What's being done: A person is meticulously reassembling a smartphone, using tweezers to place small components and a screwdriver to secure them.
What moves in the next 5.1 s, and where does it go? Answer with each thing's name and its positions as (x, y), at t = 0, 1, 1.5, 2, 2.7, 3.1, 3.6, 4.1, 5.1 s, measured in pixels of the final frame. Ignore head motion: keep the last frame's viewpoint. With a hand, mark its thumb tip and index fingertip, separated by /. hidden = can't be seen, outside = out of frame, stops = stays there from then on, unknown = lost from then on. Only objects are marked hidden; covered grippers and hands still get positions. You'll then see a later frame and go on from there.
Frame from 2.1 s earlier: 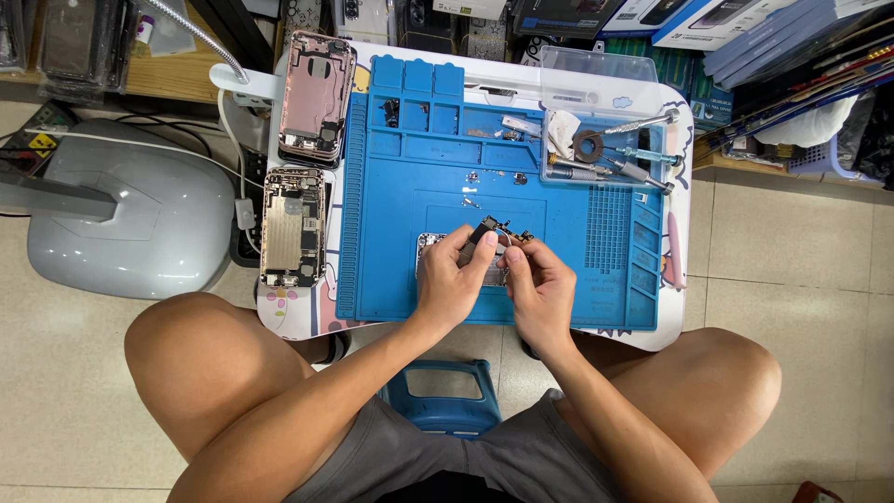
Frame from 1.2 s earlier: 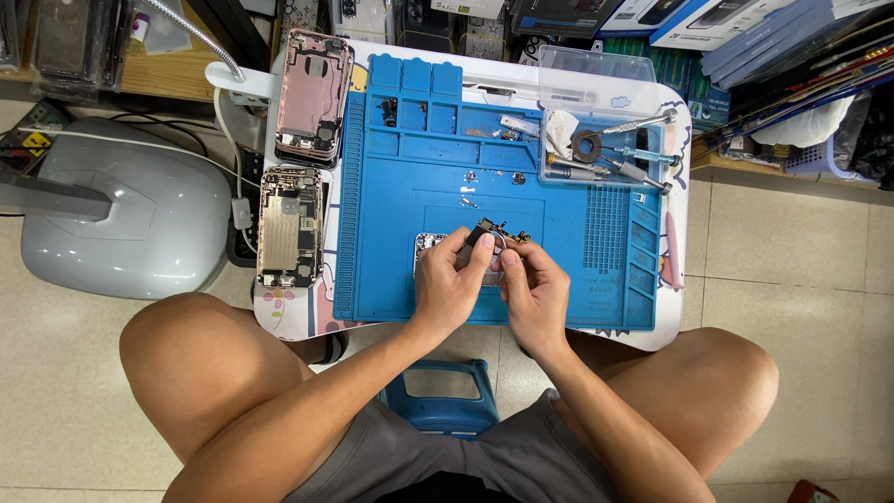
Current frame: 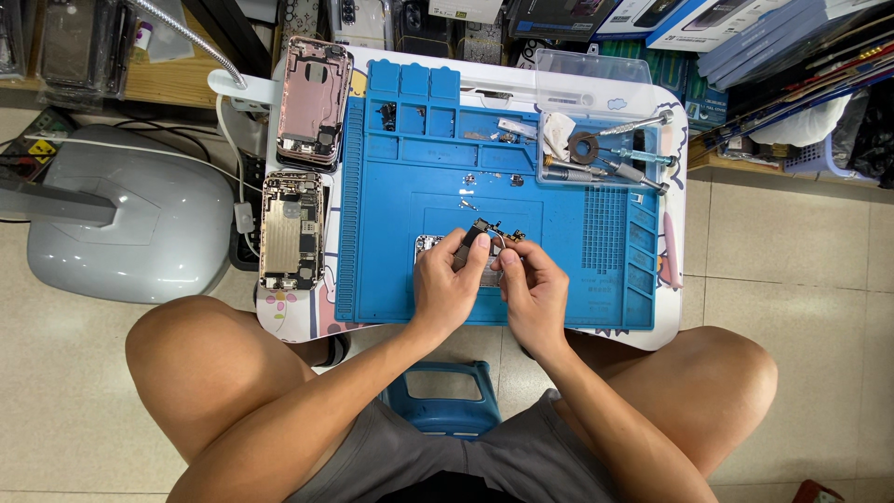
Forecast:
black phone flex cable assembly: (489, 235) (490, 236) (490, 236) (488, 238) (488, 238) (492, 237) (489, 241) (500, 246) (504, 253)
left hand: (477, 239)/(481, 263) (480, 240)/(484, 259) (481, 241)/(483, 265) (484, 239)/(486, 271) (485, 242)/(487, 271) (493, 235)/(492, 235) (498, 241)/(493, 227) (505, 251)/(505, 241) (506, 260)/(503, 242)
right hand: (509, 252)/(495, 242) (508, 253)/(496, 242) (508, 253)/(494, 246) (506, 253)/(489, 252) (507, 253)/(493, 245) (512, 249)/(498, 242) (507, 253)/(492, 246) (516, 260)/(503, 257) (517, 260)/(506, 270)

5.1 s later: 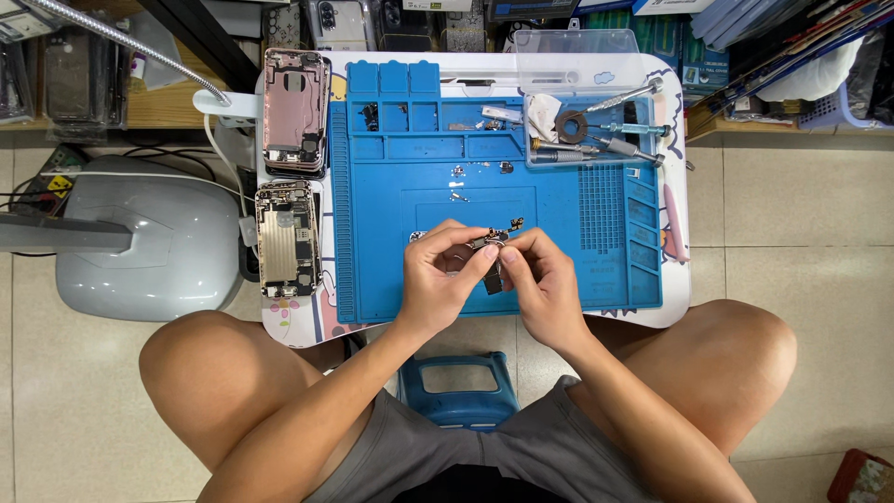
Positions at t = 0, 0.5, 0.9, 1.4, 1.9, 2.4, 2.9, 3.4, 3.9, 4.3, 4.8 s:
black phone flex cable assembly: (493, 242) (489, 241) (487, 242) (490, 243) (497, 255) (489, 247) (475, 239) (479, 242) stops
left hand: (495, 249)/(492, 232) (493, 249)/(489, 231) (493, 249)/(489, 231) (490, 249)/(489, 236) (491, 251)/(494, 244) (491, 253)/(490, 235) (474, 244)/(474, 228) (486, 250)/(485, 234) stops
right hand: (508, 247)/(498, 259) (506, 249)/(492, 252) (504, 250)/(494, 251) (500, 251)/(490, 255) (503, 259)/(494, 265) (504, 249)/(493, 254) (511, 242)/(505, 235) (497, 248)/(489, 246) stops

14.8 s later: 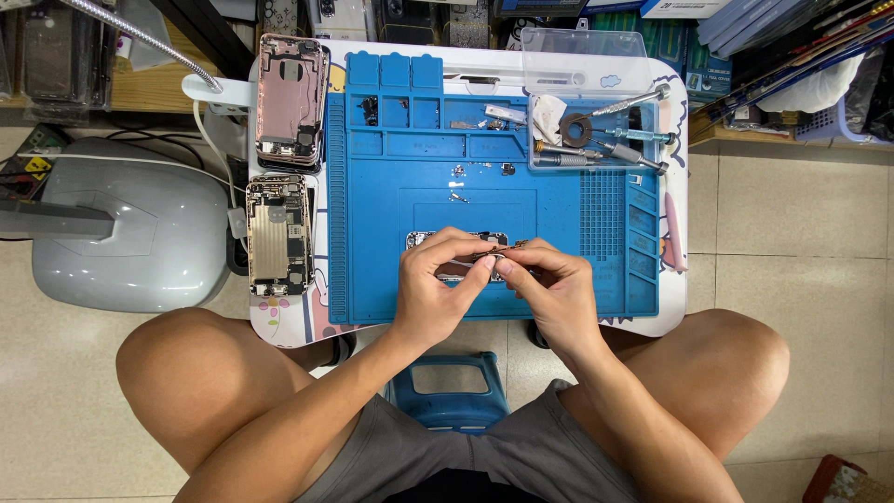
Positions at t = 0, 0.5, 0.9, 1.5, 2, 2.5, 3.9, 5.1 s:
black phone flex cable assembly: (496, 250) (494, 252) (493, 252) (491, 252) (484, 248) (481, 247) (477, 242) (484, 245)
left hand: (491, 259)/(495, 244) (493, 261)/(496, 244) (494, 263)/(498, 242) (490, 260)/(495, 242) (484, 246)/(479, 218) (477, 240)/(473, 212) (472, 241)/(469, 213) (484, 248)/(487, 213)
right hand: (498, 263)/(497, 253) (496, 265)/(496, 254) (497, 264)/(496, 253) (495, 263)/(495, 253) (509, 250)/(509, 227) (525, 239)/(509, 224) (509, 251)/(504, 248) (510, 251)/(505, 245)

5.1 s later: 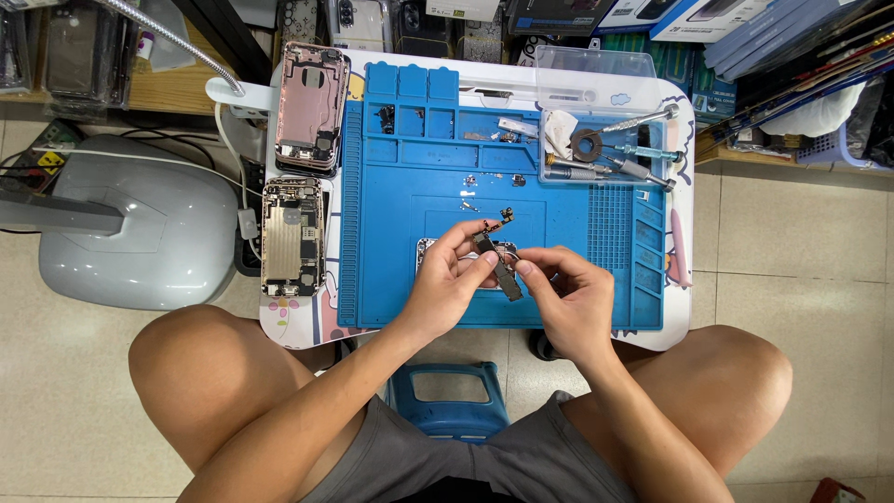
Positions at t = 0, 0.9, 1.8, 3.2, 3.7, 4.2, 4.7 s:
left hand: (496, 257)/(499, 223) (516, 284)/(509, 232) (509, 272)/(497, 224) (514, 268)/(509, 253) (517, 272)/(513, 261) stops
right hand: (522, 261)/(517, 255) (526, 258)/(528, 255) (548, 253)/(560, 240) (521, 263)/(518, 249) (517, 267)/(515, 259) stops

